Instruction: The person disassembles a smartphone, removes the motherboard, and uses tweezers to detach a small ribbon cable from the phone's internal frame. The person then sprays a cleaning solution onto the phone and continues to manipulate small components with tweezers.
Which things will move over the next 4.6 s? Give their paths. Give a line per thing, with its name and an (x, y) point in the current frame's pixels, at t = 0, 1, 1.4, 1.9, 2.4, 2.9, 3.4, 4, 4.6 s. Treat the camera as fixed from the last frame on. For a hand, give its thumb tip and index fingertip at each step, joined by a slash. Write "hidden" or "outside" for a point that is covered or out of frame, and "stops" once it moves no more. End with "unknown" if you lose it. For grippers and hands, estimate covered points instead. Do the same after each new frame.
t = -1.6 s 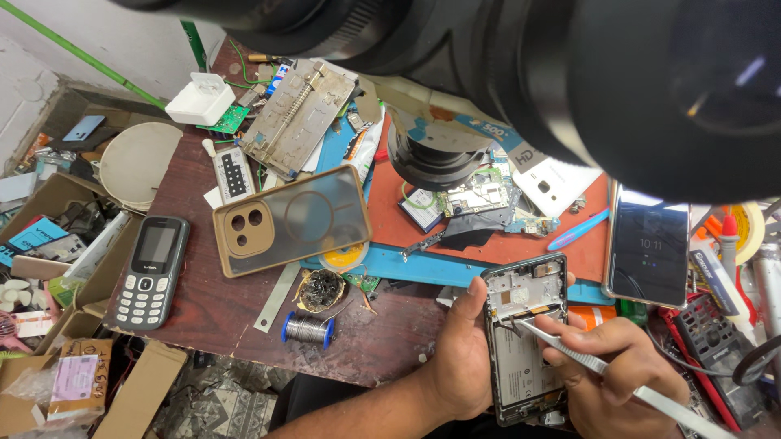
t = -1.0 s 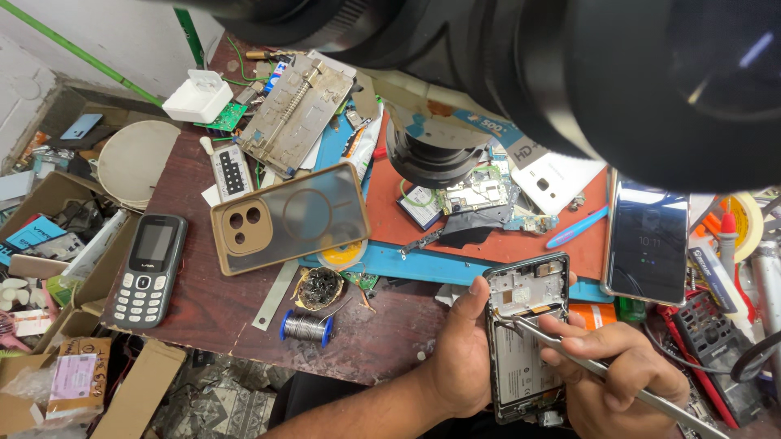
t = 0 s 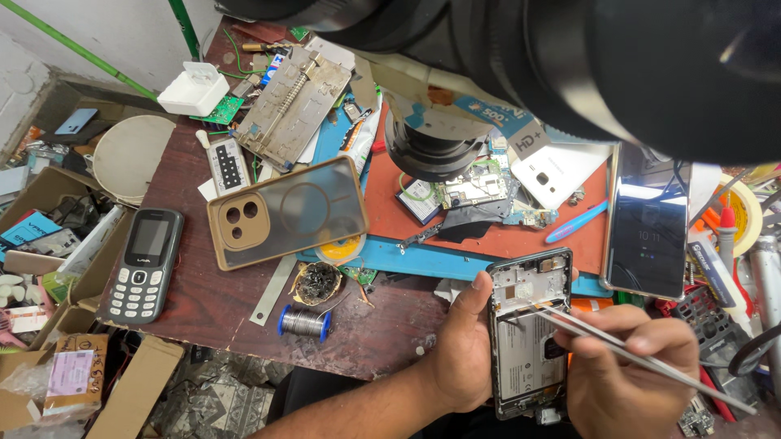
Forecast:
curved metal tweezers: (641, 359) (637, 358) (637, 359) (639, 387) (630, 385) (635, 381) (632, 374) (632, 353) (626, 347)
right hand: (594, 341)/(631, 344) (586, 333)/(621, 338) (583, 335)/(620, 337) (568, 348)/(621, 339) (559, 357)/(616, 341) (566, 344)/(605, 333) (571, 343)/(615, 323) (584, 336)/(627, 300) (587, 332)/(625, 295)

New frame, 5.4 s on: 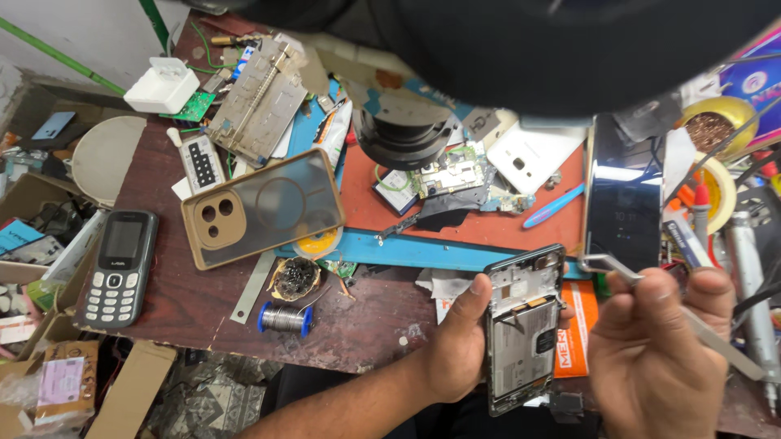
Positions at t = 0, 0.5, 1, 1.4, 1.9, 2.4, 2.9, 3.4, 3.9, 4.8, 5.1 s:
opened smartphone frame with battery: (524, 329) (492, 332) (501, 338) (500, 336) (501, 326) (492, 318) (488, 315) (491, 316) (492, 313) stops
curved metal tweezers: (677, 311) (669, 271) (652, 271) (671, 275) (693, 286) (734, 353) (541, 345) (611, 341) (649, 333) (608, 342) (590, 343)
small ribbon cable: hidden hidden (565, 208) (573, 211) (554, 222) stops
black phone speaker module: (565, 406) hidden hidden hidden hidden hidden hidden hidden (569, 315) hidden hidden
left hand: (476, 274)/(555, 286) (402, 252)/(521, 275) (409, 255)/(534, 287) (408, 256)/(530, 288) (411, 253)/(530, 270) (405, 248)/(520, 247) (390, 240)/(505, 235) (400, 243)/(512, 240) (413, 251)/(515, 250) (424, 254)/(519, 262) (430, 259)/(522, 263)
right hand: (660, 288)/(696, 288) (638, 240)/(683, 231) (615, 235)/(653, 232) (614, 232)/(661, 229) (626, 249)/(663, 240) (705, 356)/(675, 332) (526, 413)/(528, 388) (566, 333)/(613, 362) (584, 321)/(621, 360) (563, 323)/(596, 360) (551, 326)/(567, 347)

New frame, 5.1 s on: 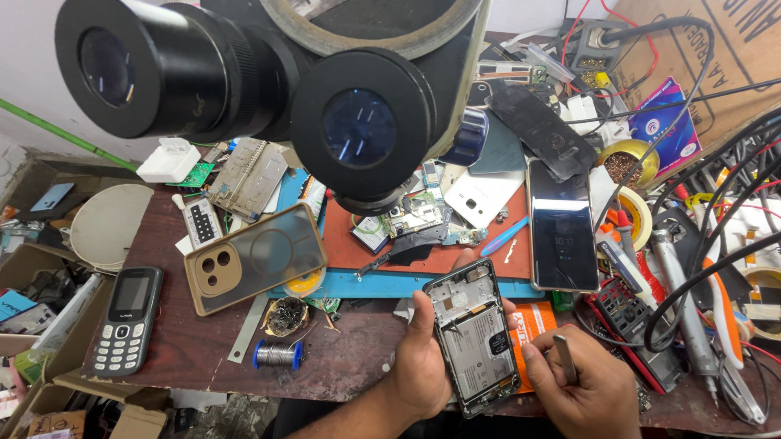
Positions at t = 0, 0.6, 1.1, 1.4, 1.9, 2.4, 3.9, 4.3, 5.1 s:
opened smartphone frame with battery: (471, 335) (468, 334) (481, 329) (585, 278) (540, 174) (522, 157) stops
curved metal tweezers: (566, 362) (512, 364) (528, 368) (687, 309) (572, 198) (582, 217) (599, 318) (571, 339) (555, 348)
small ribbon cable: (510, 250) (510, 250) (510, 250) (510, 250) (510, 250) (510, 250) hidden hidden (482, 369)
black phone speaker module: hidden (565, 337) hidden hidden hidden hidden (588, 251) stops
left hand: (410, 293)/(494, 291) (400, 288)/(490, 297) (395, 294)/(495, 281) (402, 289)/(492, 263) (402, 282)/(491, 293) (401, 286)/(487, 301) (485, 350)/(484, 317) (493, 397)/(501, 397) (465, 379)/(462, 378)
right hand: (530, 350)/(546, 369) (469, 414)/(517, 365) (478, 401)/(516, 362) (586, 341)/(646, 342) (520, 217)/(574, 217) (544, 233)/(560, 231) (529, 331)/(563, 347) (510, 360)/(539, 373) (495, 373)/(539, 380)

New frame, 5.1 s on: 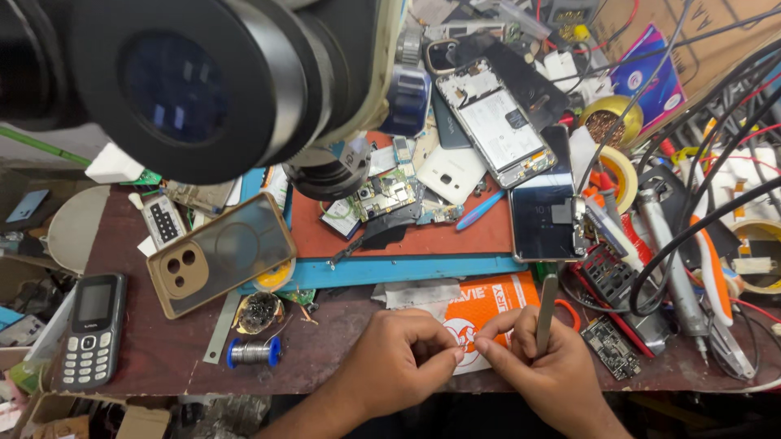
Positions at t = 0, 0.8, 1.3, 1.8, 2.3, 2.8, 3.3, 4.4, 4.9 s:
curved metal tweezers: (545, 317) (565, 301) (569, 308) (569, 312) (570, 311) (568, 315) (568, 315) (551, 337) (558, 355)
left hand: (456, 356)/(453, 355) (459, 350)/(458, 343) (459, 353)/(458, 346) (460, 355)/(459, 346) (459, 357)/(461, 345) (457, 347)/(457, 347) (464, 345)/(461, 338) (470, 365)/(467, 353) (465, 372)/(457, 360)
right hand: (488, 347)/(531, 350) (506, 337)/(547, 338) (500, 352)/(550, 346) (501, 356)/(550, 348) (501, 357)/(551, 350) (500, 362)/(551, 355) (500, 360)/(552, 354) (489, 369)/(536, 371) (490, 374)/(536, 381)

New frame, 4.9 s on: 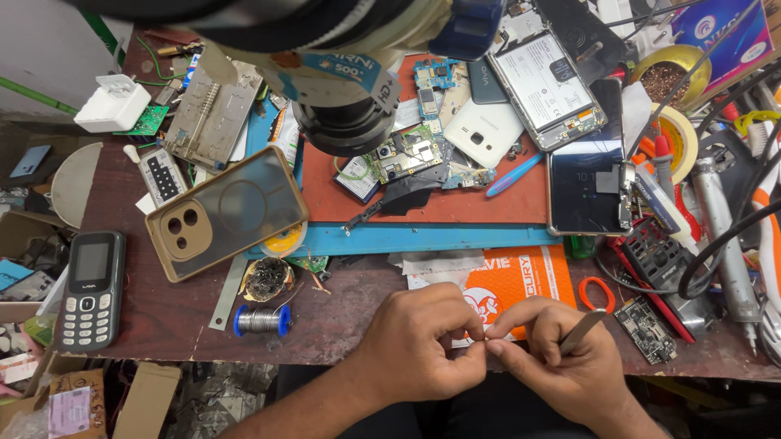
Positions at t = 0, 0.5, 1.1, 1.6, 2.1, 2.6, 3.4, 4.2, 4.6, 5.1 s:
curved metal tweezers: (578, 333) (583, 294) (619, 291) (552, 308) (555, 309) (556, 312) (553, 310) (549, 309) (550, 307) (640, 311)
small ribbon cable: (484, 337) (492, 321) (490, 325) (491, 326) (493, 327) (493, 331) (495, 335) (494, 334) (495, 333) (481, 314)
left hand: (481, 346)/(473, 334) (482, 332)/(479, 315) (480, 329)/(477, 316) (479, 335)/(477, 323) (479, 339)/(483, 326) (480, 345)/(482, 328) (480, 346)/(482, 331) (478, 344)/(482, 330) (485, 340)/(483, 327) (467, 321)/(464, 319)
right hand: (504, 349)/(553, 358) (512, 326)/(559, 332) (615, 282)/(582, 291) (511, 337)/(502, 328) (513, 339)/(504, 330) (512, 345)/(505, 335) (511, 343)/(506, 334) (510, 341)/(504, 330) (512, 338)/(509, 327) (613, 296)/(561, 303)

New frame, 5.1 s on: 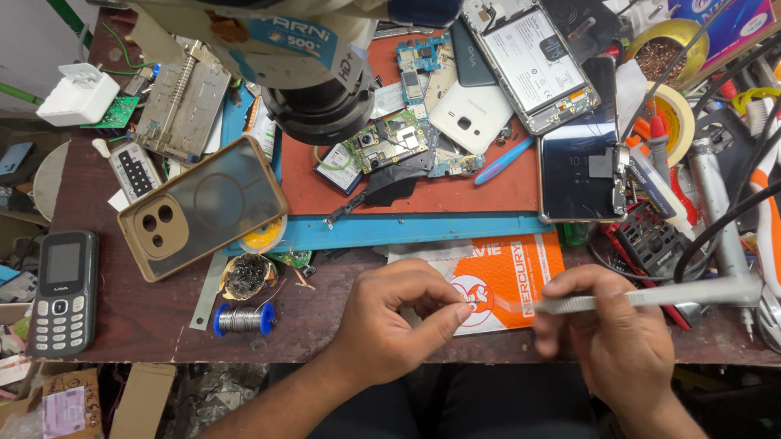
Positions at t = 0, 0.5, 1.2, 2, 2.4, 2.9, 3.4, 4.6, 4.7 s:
curved metal tweezers: (635, 298) (589, 307) (576, 314) (583, 313) (583, 312) (581, 312) (580, 313) (461, 254) (450, 258)
small ribbon cable: (473, 305) (453, 304) (452, 308) (453, 311) (453, 311) (452, 312) (451, 310) hidden hidden
left hand: (460, 312)/(456, 310) (439, 303)/(437, 308) (434, 307)/(426, 320) (437, 311)/(424, 323) (437, 312)/(424, 324) (437, 311)/(425, 324) (435, 313)/(425, 323) (443, 289)/(438, 276) (437, 288)/(432, 275)
right hand: (608, 283)/(555, 291) (542, 308)/(528, 287) (521, 315)/(510, 302) (517, 317)/(505, 303) (517, 316)/(506, 304) (516, 316)/(505, 305) (514, 317)/(504, 305) (478, 273)/(472, 245) (473, 276)/(465, 246)

